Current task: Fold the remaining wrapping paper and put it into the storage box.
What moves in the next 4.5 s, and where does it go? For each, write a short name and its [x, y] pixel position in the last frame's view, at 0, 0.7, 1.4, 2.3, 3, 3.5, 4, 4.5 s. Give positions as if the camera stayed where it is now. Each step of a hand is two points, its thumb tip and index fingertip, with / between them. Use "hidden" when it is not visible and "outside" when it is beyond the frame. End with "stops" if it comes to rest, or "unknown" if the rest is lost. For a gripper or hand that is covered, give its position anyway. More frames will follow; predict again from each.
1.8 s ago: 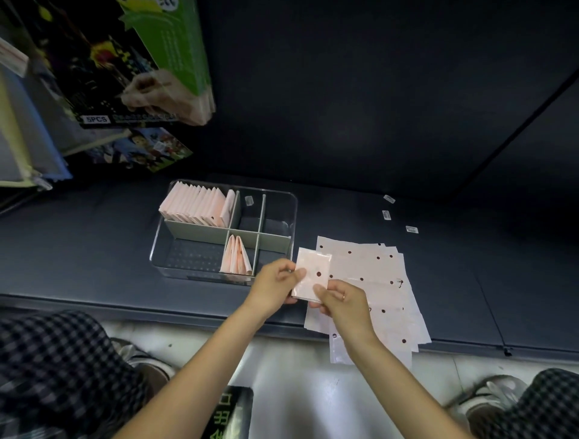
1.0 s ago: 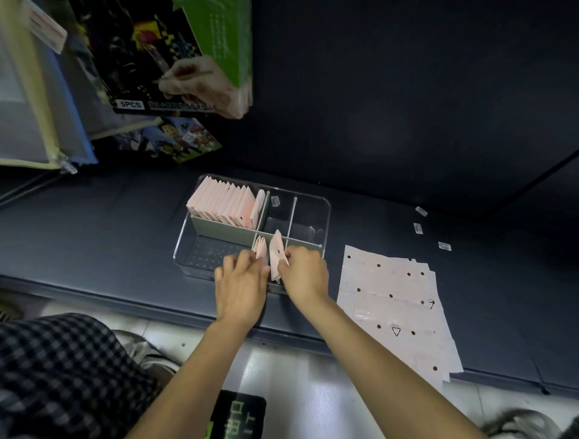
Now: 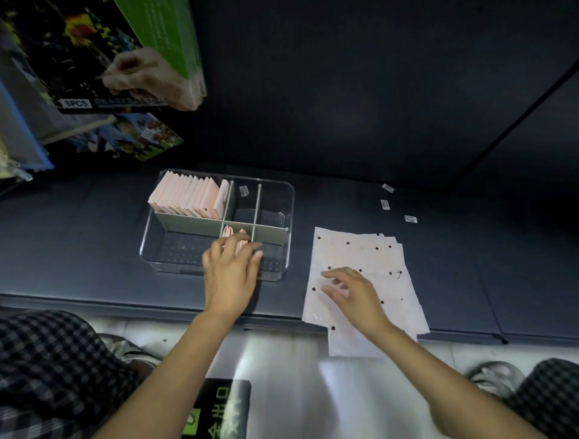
pink dotted wrapping paper: [356, 281] [356, 281] [364, 286] [364, 293] [365, 297] [369, 303] [367, 283] [358, 282]
left hand: [255, 254]/[255, 247] [331, 340]/[347, 315] [358, 314]/[362, 286] [334, 353]/[343, 312] [354, 318]/[354, 286] [346, 312]/[352, 287] [365, 299]/[365, 271] [369, 318]/[368, 282]
right hand: [322, 288]/[319, 276] [397, 352]/[381, 314] [388, 282]/[391, 282] [406, 357]/[405, 327] [396, 326]/[392, 291] [410, 315]/[396, 289] [397, 287]/[405, 270] [365, 298]/[362, 272]

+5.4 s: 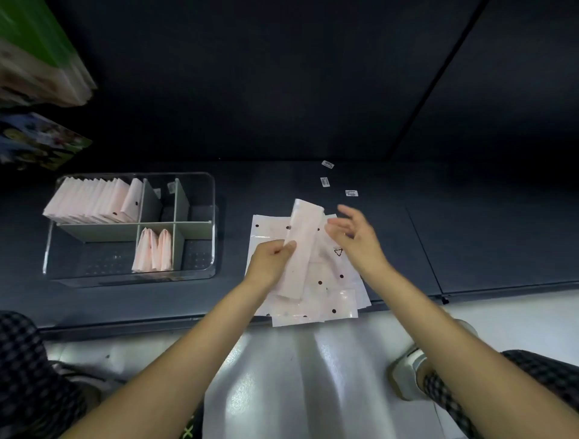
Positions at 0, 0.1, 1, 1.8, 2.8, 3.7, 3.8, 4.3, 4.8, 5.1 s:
pink dotted wrapping paper: [299, 249] [288, 250] [277, 302] [257, 300] [204, 269] [166, 240] [165, 239] [163, 243] [167, 247] [167, 247]
left hand: [293, 241]/[292, 258] [283, 241]/[290, 257] [251, 278]/[259, 274] [246, 267]/[251, 272] [170, 261]/[171, 258] [154, 258]/[154, 248] [156, 259]/[153, 250] [165, 258]/[159, 248] [263, 296]/[265, 274] [260, 316]/[267, 293]
right hand: [325, 227]/[335, 206] [309, 243]/[319, 216] [284, 279]/[275, 270] [280, 267]/[261, 267] [212, 279]/[210, 291] [172, 243]/[173, 239] [170, 242]/[175, 232] [169, 239]/[173, 249] [303, 312]/[312, 268] [319, 317]/[309, 298]

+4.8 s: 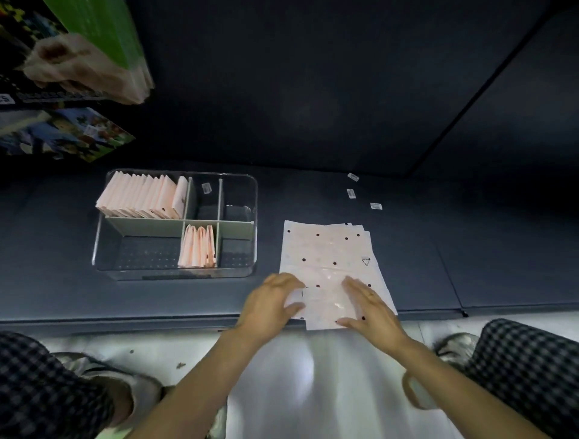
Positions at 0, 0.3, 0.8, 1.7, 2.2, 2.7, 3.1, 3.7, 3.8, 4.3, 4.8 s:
pink dotted wrapping paper: [331, 272] [331, 272] [345, 274] [335, 266] [333, 265] [339, 267] [338, 267] [333, 262] [333, 254] [332, 252] [329, 252]
left hand: [303, 299]/[304, 279] [295, 319]/[301, 297] [304, 295]/[310, 287] [332, 317]/[322, 276] [335, 328]/[321, 280] [334, 328]/[321, 280] [326, 297]/[318, 283] [300, 278]/[311, 255] [301, 262]/[304, 245] [333, 280]/[323, 245] [332, 284]/[324, 248]
right hand: [336, 318]/[344, 276] [351, 324]/[340, 305] [367, 285]/[385, 296] [358, 245]/[363, 259] [359, 238]/[364, 248] [348, 316]/[349, 281] [355, 287]/[350, 267] [358, 273]/[347, 257] [352, 261]/[350, 254] [350, 251]/[355, 250] [327, 265]/[329, 239]

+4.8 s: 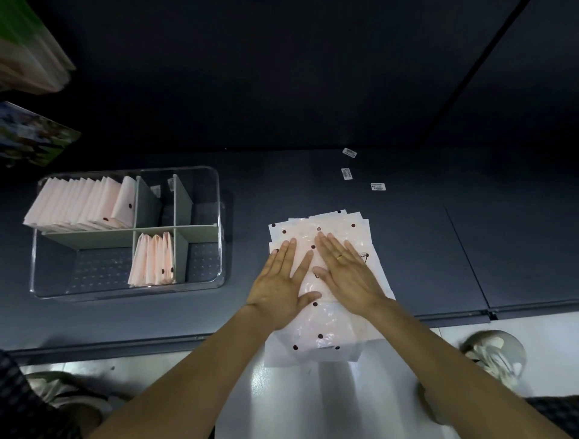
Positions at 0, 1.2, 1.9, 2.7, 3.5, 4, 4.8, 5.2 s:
pink dotted wrapping paper: [313, 252] [292, 268] [265, 306] [234, 284] [193, 254] [173, 250] [168, 255] [168, 255]
left hand: [320, 289]/[309, 245] [281, 264]/[290, 271] [243, 259]/[259, 264] [231, 281]/[227, 282] [165, 261]/[160, 269] [157, 267]/[153, 273] [168, 261]/[162, 267] [280, 351]/[285, 316]
right hand: [314, 266]/[317, 233] [296, 261]/[296, 270] [294, 281]/[273, 286] [243, 260]/[243, 264] [200, 249]/[208, 267] [175, 246]/[180, 230] [203, 247]/[209, 255] [329, 321]/[330, 307]

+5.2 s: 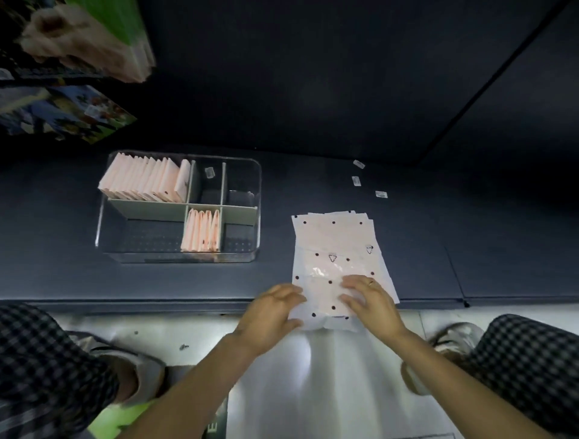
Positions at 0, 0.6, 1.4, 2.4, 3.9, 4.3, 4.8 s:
pink dotted wrapping paper: [335, 270] [337, 257] [330, 249] [334, 253] [334, 239] [327, 239] [329, 238]
left hand: [304, 315]/[307, 289] [303, 294]/[310, 292] [323, 292]/[319, 267] [323, 302]/[326, 272] [331, 273]/[322, 237] [331, 276]/[327, 240] [331, 257]/[318, 230]
right hand: [342, 296]/[342, 286] [349, 279]/[338, 273] [349, 248]/[358, 252] [364, 294]/[362, 275] [351, 238]/[359, 227] [322, 253]/[327, 227] [359, 241]/[340, 228]

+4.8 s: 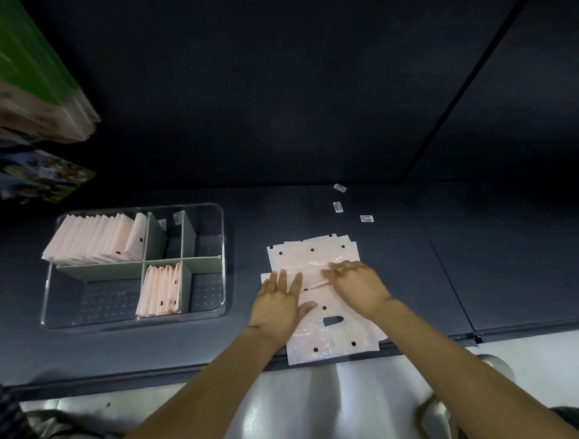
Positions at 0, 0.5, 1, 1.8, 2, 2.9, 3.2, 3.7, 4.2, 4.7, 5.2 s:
pink dotted wrapping paper: [309, 276] [288, 284] [270, 345] [226, 353] [225, 338] [183, 285] [173, 281] [175, 279] [174, 284] stops
pink dotted wrapping paper: hidden [325, 295] [325, 295] [325, 295] [325, 295] [325, 295] [325, 295] [325, 295] [325, 295] [325, 295] [316, 305]
left hand: [311, 300]/[297, 268] [281, 276]/[296, 287] [243, 329]/[246, 324] [215, 322]/[213, 331] [219, 332]/[217, 334] [159, 295]/[158, 300] [161, 296]/[160, 301] [167, 286]/[164, 297] [166, 295]/[163, 286] [297, 378]/[299, 334] [276, 323]/[278, 329]
right hand: [343, 277]/[321, 263] [299, 270]/[297, 264] [282, 322]/[274, 324] [238, 330]/[239, 347] [235, 320]/[231, 338] [196, 285]/[193, 296] [182, 284]/[184, 291] [174, 282]/[182, 302] [206, 292]/[211, 305] [337, 375]/[333, 338] [335, 336]/[332, 343]

